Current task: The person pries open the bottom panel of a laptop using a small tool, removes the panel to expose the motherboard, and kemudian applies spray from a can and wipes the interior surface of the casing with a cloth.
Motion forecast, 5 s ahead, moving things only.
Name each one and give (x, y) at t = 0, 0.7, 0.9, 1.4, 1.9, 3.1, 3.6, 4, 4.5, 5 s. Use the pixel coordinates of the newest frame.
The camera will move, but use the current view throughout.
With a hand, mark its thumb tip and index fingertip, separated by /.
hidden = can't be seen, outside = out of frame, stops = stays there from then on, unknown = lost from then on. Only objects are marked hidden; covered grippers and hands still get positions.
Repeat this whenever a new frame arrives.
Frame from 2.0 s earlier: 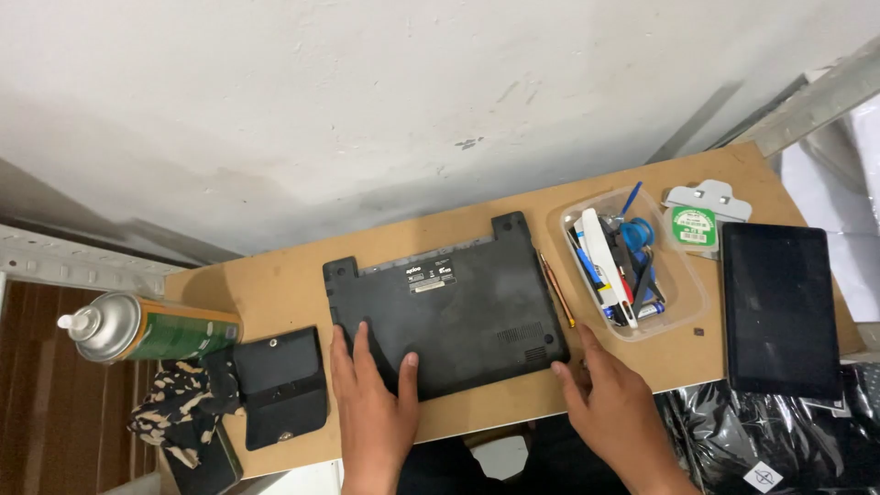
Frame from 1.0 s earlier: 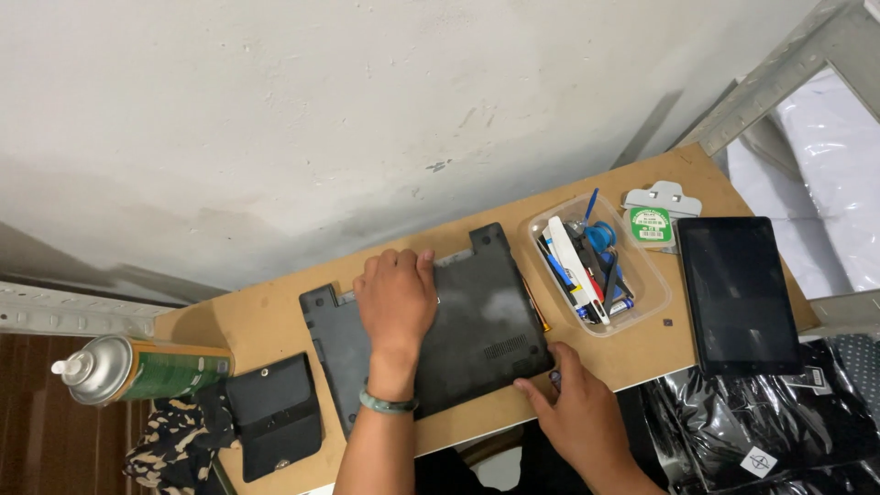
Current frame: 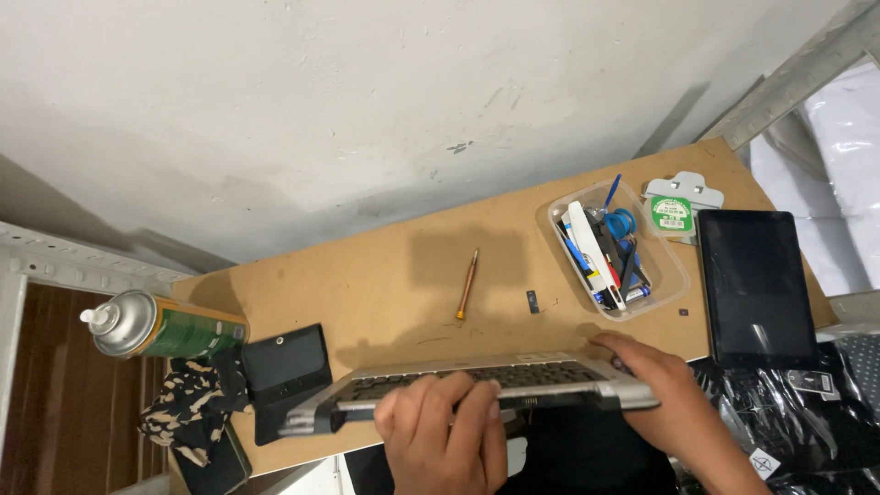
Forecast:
black laptop base: (467, 388) (465, 404) (467, 397) (476, 380) (475, 351) (457, 350) (463, 350) (493, 357) stops
thin copper-colored screwdriver: (467, 285) (453, 265) (631, 206) (617, 242) stops
left hand: (487, 400)/(496, 393) (493, 418)/(495, 415) (490, 403)/(493, 391) (490, 377)/(494, 384) (495, 342)/(498, 344) (488, 336)/(493, 346) (497, 336)/(498, 344) (459, 421)/(468, 416) (372, 378)/(335, 381) (374, 379)/(316, 383)
right hand: (627, 391)/(593, 341) (470, 268)/(474, 267) (630, 217)/(644, 219) (645, 389)/(629, 348) (637, 342)/(637, 314) (588, 341)/(610, 309) (595, 341)/(615, 310) (605, 340)/(627, 312) (616, 358)/(643, 324) (620, 354)/(644, 318)

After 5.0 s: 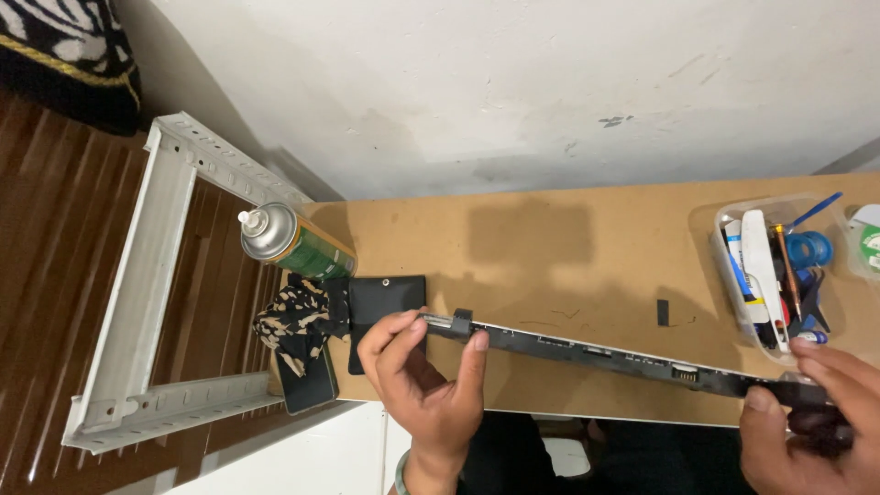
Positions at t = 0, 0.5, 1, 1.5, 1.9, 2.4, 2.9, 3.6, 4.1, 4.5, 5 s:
black laptop base: (605, 359) (613, 344) (608, 350) (611, 342) (623, 348) (644, 391) (662, 412) (623, 357) (592, 369) (558, 375) (563, 388)
left hand: (476, 339)/(422, 327) (423, 307)/(455, 287) (430, 298)/(456, 299) (424, 306)/(460, 294) (456, 323)/(475, 287) (471, 311)/(485, 288) (490, 386)/(501, 363) (409, 343)/(480, 317) (441, 372)/(432, 349) (393, 358)/(419, 349) (384, 363)/(411, 360)
right hand: (762, 391)/(812, 359) (765, 362)/(816, 332) (766, 381)/(810, 346) (772, 365)/(819, 336) (765, 372)/outside outside/(839, 283) outside/(835, 334) (842, 318)/(745, 329) outside/(863, 317) (836, 220)/(789, 207) (738, 242)/(776, 231)

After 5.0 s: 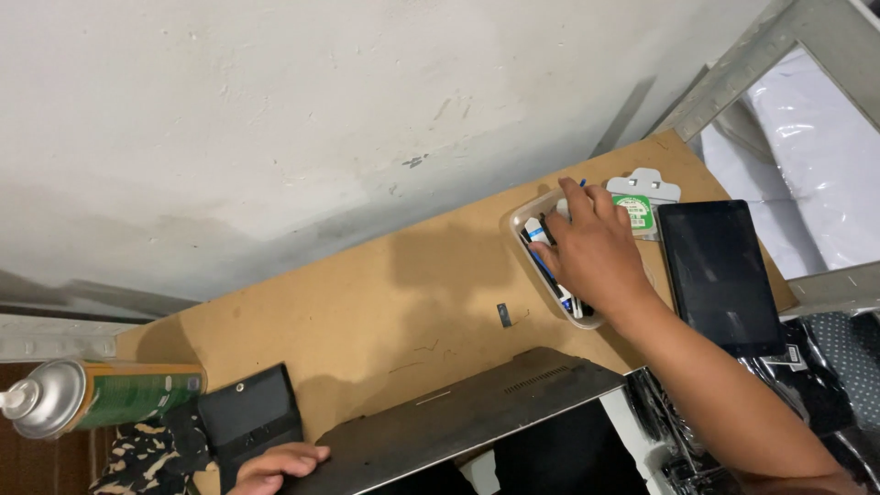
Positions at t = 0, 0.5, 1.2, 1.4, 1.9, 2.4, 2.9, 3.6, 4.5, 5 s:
black laptop base: (461, 419) (435, 424) (433, 425) (434, 421) (436, 426) (445, 420) (451, 419) (455, 425) (436, 417) (449, 415)
small white and blue pry tool: hidden hidden (614, 273) (632, 347) (616, 378) (640, 363) (645, 373) (634, 375) (603, 369) (603, 381)
left hand: (274, 479)/(303, 462) outside/(276, 471) outside/(277, 469) (277, 494)/(280, 460) (282, 489)/(281, 469) (287, 481)/(285, 464) (272, 474)/(305, 461) outside/(280, 475) (277, 474)/(280, 460) (308, 479)/(300, 461)
right hand: (537, 245)/(558, 227) (534, 245)/(530, 225) (624, 276)/(623, 265) (645, 362)/(635, 354) (635, 384)/(621, 380) (680, 362)/(648, 356) (673, 369)/(644, 360) (669, 377)/(638, 372) (610, 363)/(660, 403) (615, 375)/(636, 386)

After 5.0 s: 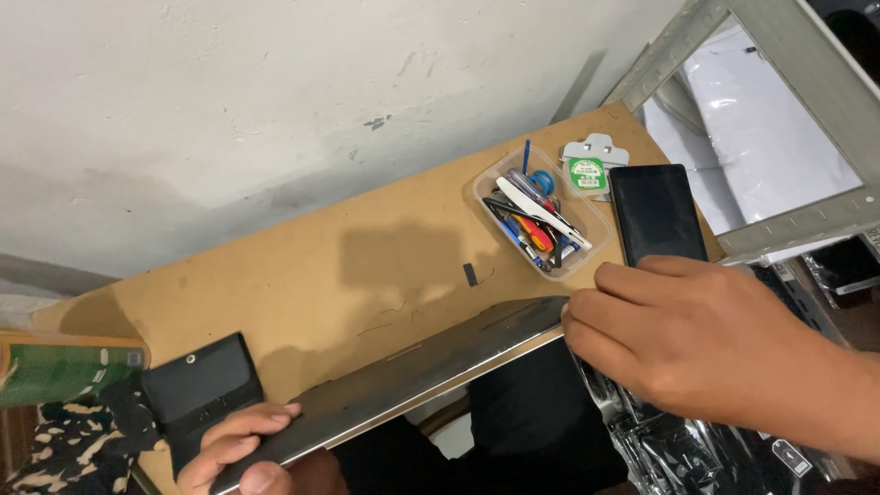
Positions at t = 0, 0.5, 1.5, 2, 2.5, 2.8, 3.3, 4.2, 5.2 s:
black laptop base: (413, 380) (409, 392) (404, 385) (397, 388) (391, 390) (388, 394) (391, 397) (402, 389) (392, 372)
small white and blue pry tool: (564, 326) (555, 332) (537, 344) (481, 370) (453, 381) (456, 384) (497, 386) (328, 451) (307, 447)
left hand: (265, 451)/(255, 435) (261, 475)/(250, 458) (265, 462)/(257, 438) (265, 462)/(259, 437) (267, 466)/(261, 440) (267, 473)/(262, 445) (287, 487)/(276, 449) (299, 474)/(291, 433) (293, 447)/(290, 416)
right hand: (575, 319)/(593, 328) (638, 330)/(613, 340) (578, 367)/(546, 345) (508, 379)/(494, 369) (462, 371)/(482, 397) (462, 378)/(485, 387) (558, 364)/(542, 387) (341, 460)/(346, 441) (314, 441)/(327, 438)

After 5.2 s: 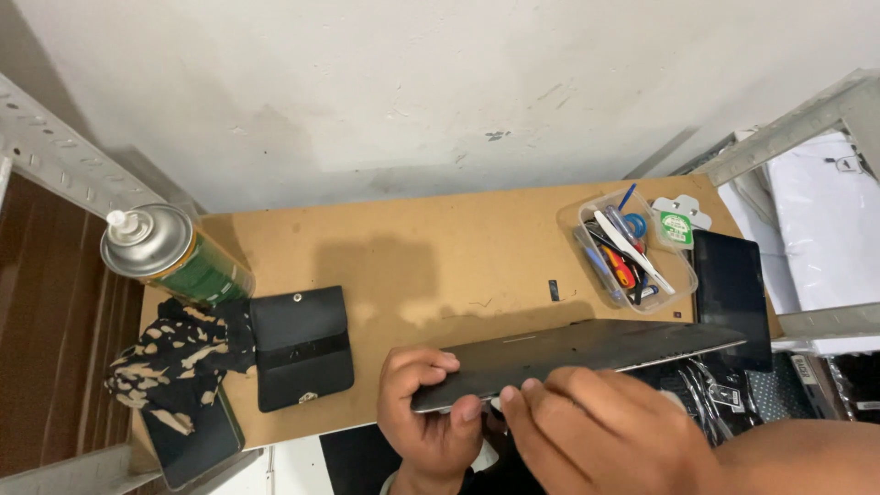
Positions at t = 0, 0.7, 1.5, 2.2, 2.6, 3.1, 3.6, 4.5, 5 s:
black laptop base: (571, 355) (597, 359) (607, 368) (574, 367) (571, 365) (540, 342) (556, 339) (565, 327) (549, 344)
small white and blue pry tool: (498, 401) hidden hidden hidden hidden hidden (679, 343) hidden hidden
left hand: (470, 401)/(441, 376) (476, 420)/(451, 392) (472, 434)/(437, 381) (460, 383)/(479, 379) (391, 398)/(355, 384) (410, 376)/(410, 325) (424, 369)/(413, 338) (415, 356)/(396, 316) (493, 445)/(453, 418)
right hand: (510, 397)/(517, 398) (495, 419)/(544, 450) (492, 420)/(546, 441) (454, 427)/(486, 454) (439, 403)/(464, 432) (638, 312)/(597, 307) (657, 336)/(671, 287) (669, 338)/(625, 319) (588, 373)/(550, 338)

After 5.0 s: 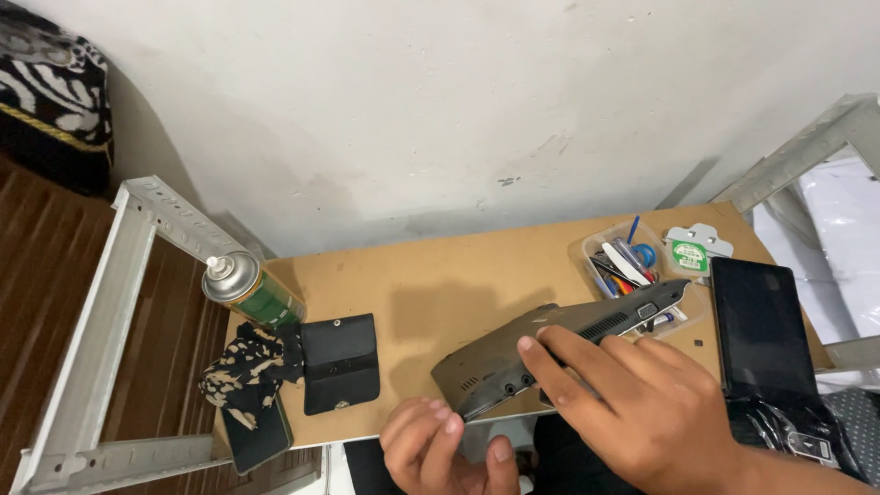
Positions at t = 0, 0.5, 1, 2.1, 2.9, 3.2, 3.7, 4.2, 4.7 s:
black laptop base: (536, 351) (539, 346) (541, 346) (536, 344) (533, 316) (526, 313) (514, 303) (538, 318) (540, 341)
small white and blue pry tool: hidden (618, 383) (597, 333) (599, 355) (596, 317) (597, 305) (588, 304) (582, 316) hidden
left hand: (496, 442)/(459, 415) (511, 417)/(455, 413) (451, 430)/(448, 422) (524, 414)/(447, 415) (523, 394)/(501, 410) (535, 387)/(514, 431) (533, 372)/(535, 347) (525, 400)/(528, 388) (529, 405)/(537, 398)
right hand: (560, 372)/(530, 343) (626, 388)/(647, 398) (641, 355)/(614, 334) (642, 378)/(609, 356) (616, 337)/(609, 330) (631, 338)/(601, 311) (599, 322)/(593, 307) (589, 335)/(593, 325) (594, 314)/(639, 345)

